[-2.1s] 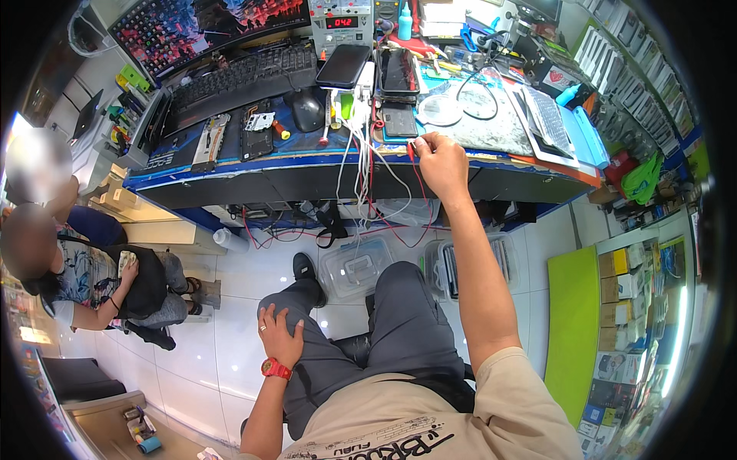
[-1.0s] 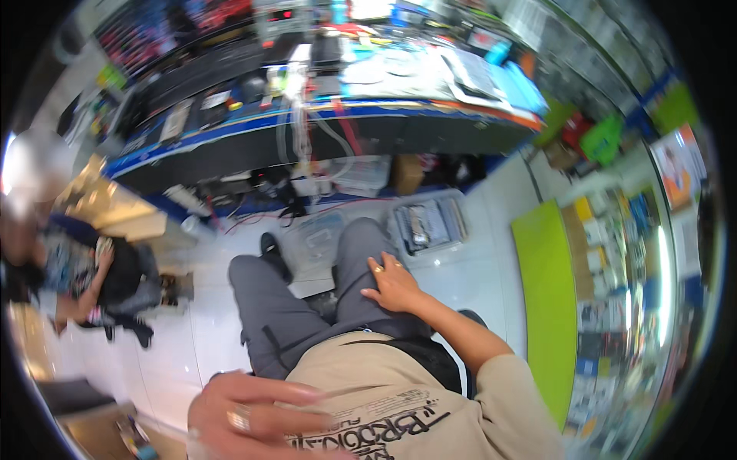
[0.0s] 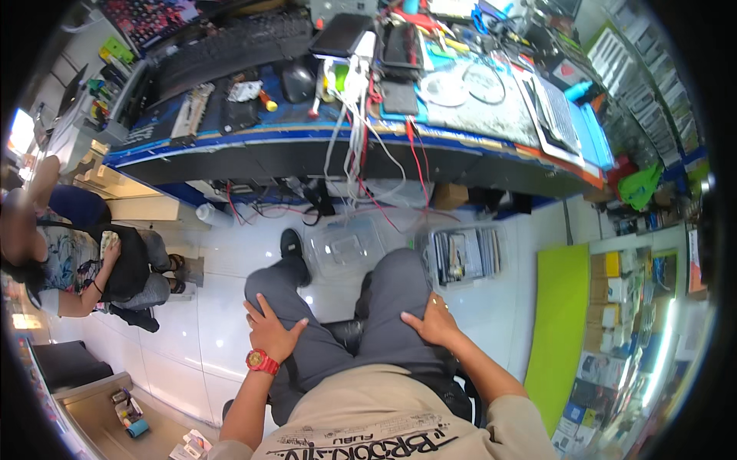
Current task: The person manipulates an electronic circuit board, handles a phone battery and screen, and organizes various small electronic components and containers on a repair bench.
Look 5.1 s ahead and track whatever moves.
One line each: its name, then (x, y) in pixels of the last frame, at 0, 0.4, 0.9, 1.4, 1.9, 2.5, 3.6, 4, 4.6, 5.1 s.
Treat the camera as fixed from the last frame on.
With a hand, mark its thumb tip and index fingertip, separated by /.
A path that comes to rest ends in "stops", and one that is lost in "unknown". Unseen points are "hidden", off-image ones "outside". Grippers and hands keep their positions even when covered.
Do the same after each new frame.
phone screen assembly with orange flex cable: (454, 258) (454, 258) (454, 258) (454, 258) (454, 258) (452, 251) (473, 251) (495, 258) (448, 300) (448, 306)
small bubble wrap pouch with handwriting: (469, 253) (469, 253) (469, 253) (469, 253) (469, 253) (467, 251) (460, 247) (468, 260) (383, 327) (383, 355)
left hand: (304, 322)/(255, 295) (291, 307)/(256, 284) (259, 249)/(249, 235) (250, 127)/(210, 120) (326, 305)/(343, 267) (285, 325)/(273, 299) (342, 331)/(342, 314) (423, 306)/(419, 282) (378, 309)/(378, 309) (375, 326)/(390, 334)
right hand: (404, 317)/(435, 294) (402, 317)/(433, 292) (390, 307)/(423, 288) (395, 313)/(428, 287) (415, 302)/(426, 291) (439, 267)/(459, 261) (458, 265)/(474, 266) (477, 282)/(495, 266) (451, 318)/(459, 294) (475, 300)/(466, 286)

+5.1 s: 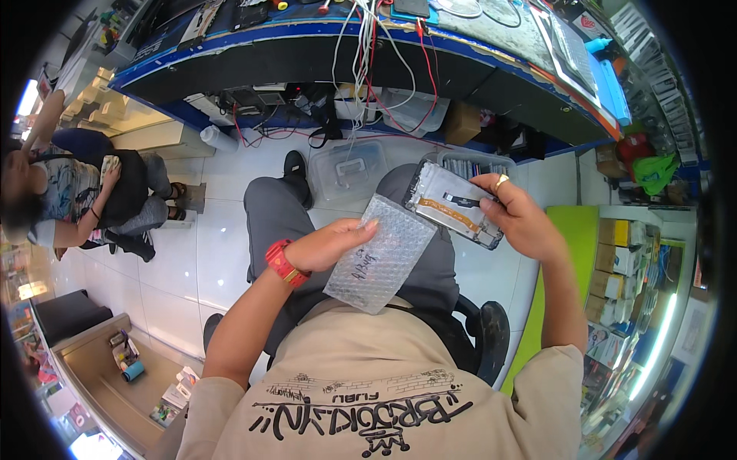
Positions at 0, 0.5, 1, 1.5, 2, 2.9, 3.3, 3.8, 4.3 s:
phone screen assembly with orange flex cable: (454, 205) (463, 202) (468, 214) (454, 219) (389, 248) (487, 191) (473, 186) hidden hidden
small bubble wrap pouch with handwriting: (379, 254) (376, 254) (377, 253) (382, 262) (384, 253) (487, 192) (472, 189) hidden hidden
left hand: (372, 223)/(389, 238) (343, 208)/(412, 243) (350, 204)/(408, 247) (366, 208)/(414, 258) (367, 203)/(417, 242) (288, 249)/(273, 223) (281, 255)/(261, 233) (284, 260)/(250, 229) (277, 311)/(240, 287)
right hand: (484, 201)/(473, 187) (492, 195)/(480, 178) (493, 191)/(474, 178) (458, 198)/(445, 191) (434, 189)/(412, 185) (484, 197)/(488, 195) (470, 187)/(482, 192) (402, 189)/(406, 186) (376, 188)/(377, 197)

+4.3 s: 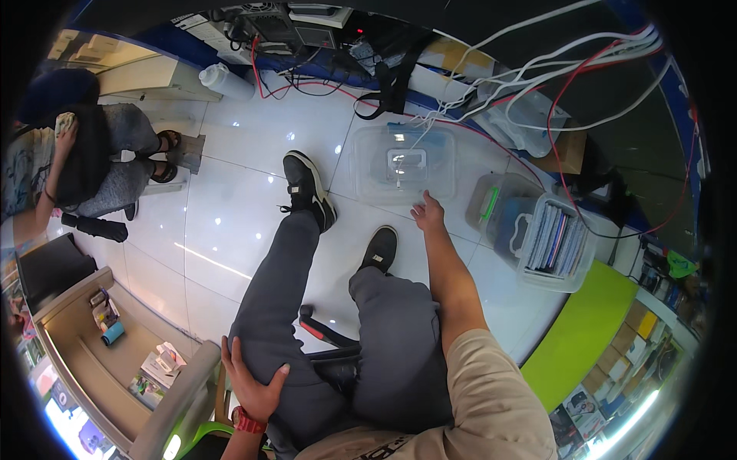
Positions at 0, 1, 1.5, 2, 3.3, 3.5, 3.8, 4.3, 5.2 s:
clear bin lid with white handle: (404, 164) (543, 322) (572, 268) (560, 242) (587, 270) (599, 279) (615, 255) (607, 202) (615, 199)
clear storage bin of phone screens: (555, 243) (555, 243) (555, 243) (555, 243) (574, 269) (586, 275) (604, 252) (598, 201) (603, 197)
left hand: (284, 369)/(235, 337) (443, 355)/(438, 329) (527, 263)/(503, 258) (498, 241)/(468, 228) (560, 226)/(546, 207) (587, 220)/(576, 197) (602, 181)/(588, 166) (595, 129)/(591, 113) (576, 170)/(563, 176)
right hand: (425, 189)/(421, 197) (539, 308)/(544, 314) (568, 295)/(561, 285) (574, 253)/(591, 257) (575, 289)/(566, 284) (575, 312)/(568, 306) (597, 283)/(591, 285) (596, 221)/(585, 235) (586, 185)/(575, 190)

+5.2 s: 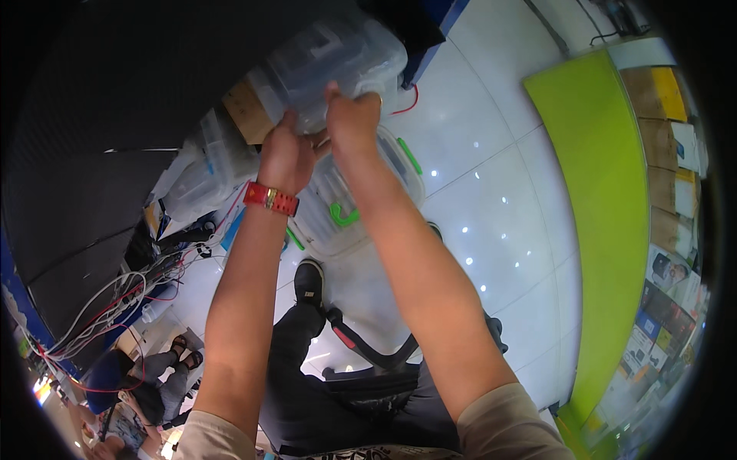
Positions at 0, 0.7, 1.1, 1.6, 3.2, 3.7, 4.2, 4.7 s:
clear bin lid with white handle: (328, 60) (317, 50) (317, 50) (317, 50) hidden hidden hidden hidden
clear box with green handle and latches: (349, 198) (345, 190) (350, 198) (365, 214) (314, 73) hidden hidden hidden
flat translucent parts case: (250, 254) (250, 254) (250, 254) (250, 254) (250, 254) (250, 254) (248, 262) (240, 266)
left hand: (289, 103)/(314, 110) (299, 216)/(282, 221) (290, 212)/(300, 224) (282, 276)/(304, 260) (333, 335)/(313, 312) (288, 352)/(278, 346) (270, 358)/(260, 352) (259, 352)/(251, 347)
right hand: (329, 84)/(349, 94) (381, 121)/(406, 112) (402, 178)/(423, 172) (420, 147)/(450, 123) (354, 14)/(357, 18) (292, 225)/(306, 220) (275, 230)/(283, 220) (274, 237)/(281, 228)

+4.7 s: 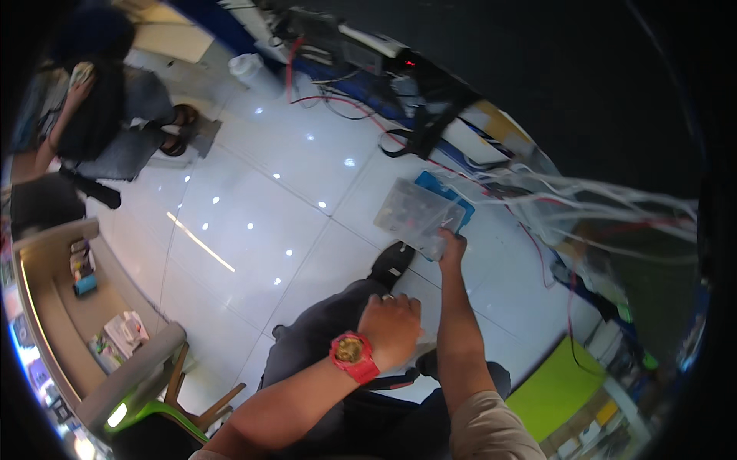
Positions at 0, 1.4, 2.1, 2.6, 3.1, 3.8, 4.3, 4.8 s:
clear box with green handle and latches: hidden (616, 295) (616, 295) (616, 295) (616, 295) (611, 289) (607, 314) (566, 339)
flat translucent parts case: (419, 217) (581, 344) (531, 345) (467, 322) (450, 311) stops
flat blue plastic case: (446, 197) (591, 326) (540, 331) (465, 330) (453, 308) (463, 313) stops
left hand: (419, 331)/(406, 313) (556, 321)/(553, 306) (506, 317)/(503, 299) (452, 302)/(447, 284) (481, 278)/(468, 258) (623, 210)/(621, 202) (617, 262)/(616, 253) (579, 318)/(563, 310)
right hand: (438, 228)/(439, 226) (583, 353)/(578, 336) (532, 354)/(526, 338) (459, 332)/(455, 331) (441, 321)/(443, 321) (634, 306)/(635, 297) (615, 329)/(601, 327) (575, 351)/(561, 348)

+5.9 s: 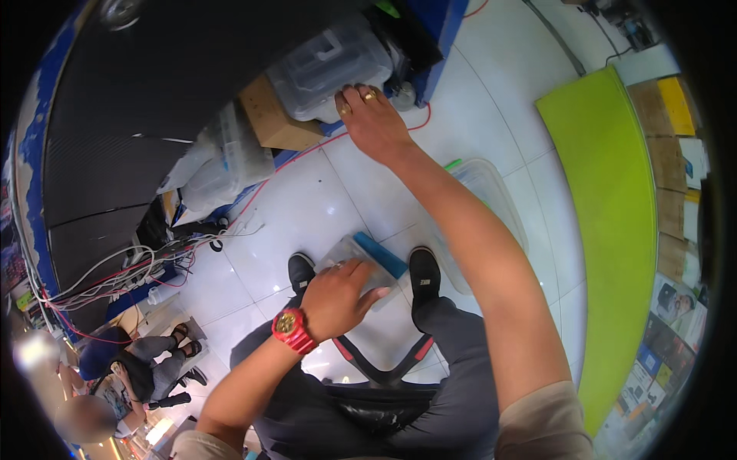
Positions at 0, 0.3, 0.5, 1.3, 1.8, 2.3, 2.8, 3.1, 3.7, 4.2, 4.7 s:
clear bin lid with white handle: (328, 63) (328, 63) (328, 63) (328, 63) (328, 63) (328, 63) (328, 63) (328, 63) (331, 64) (321, 49) (303, 70)
stack of white tablet panels and bubble-wrapped parts: hidden hidden hidden hidden hidden hidden (478, 194) (507, 216) (439, 218) (358, 91) (344, 75)
left hand: (381, 294)/(372, 267) (343, 291)/(330, 265) (332, 295)/(318, 274) unknown

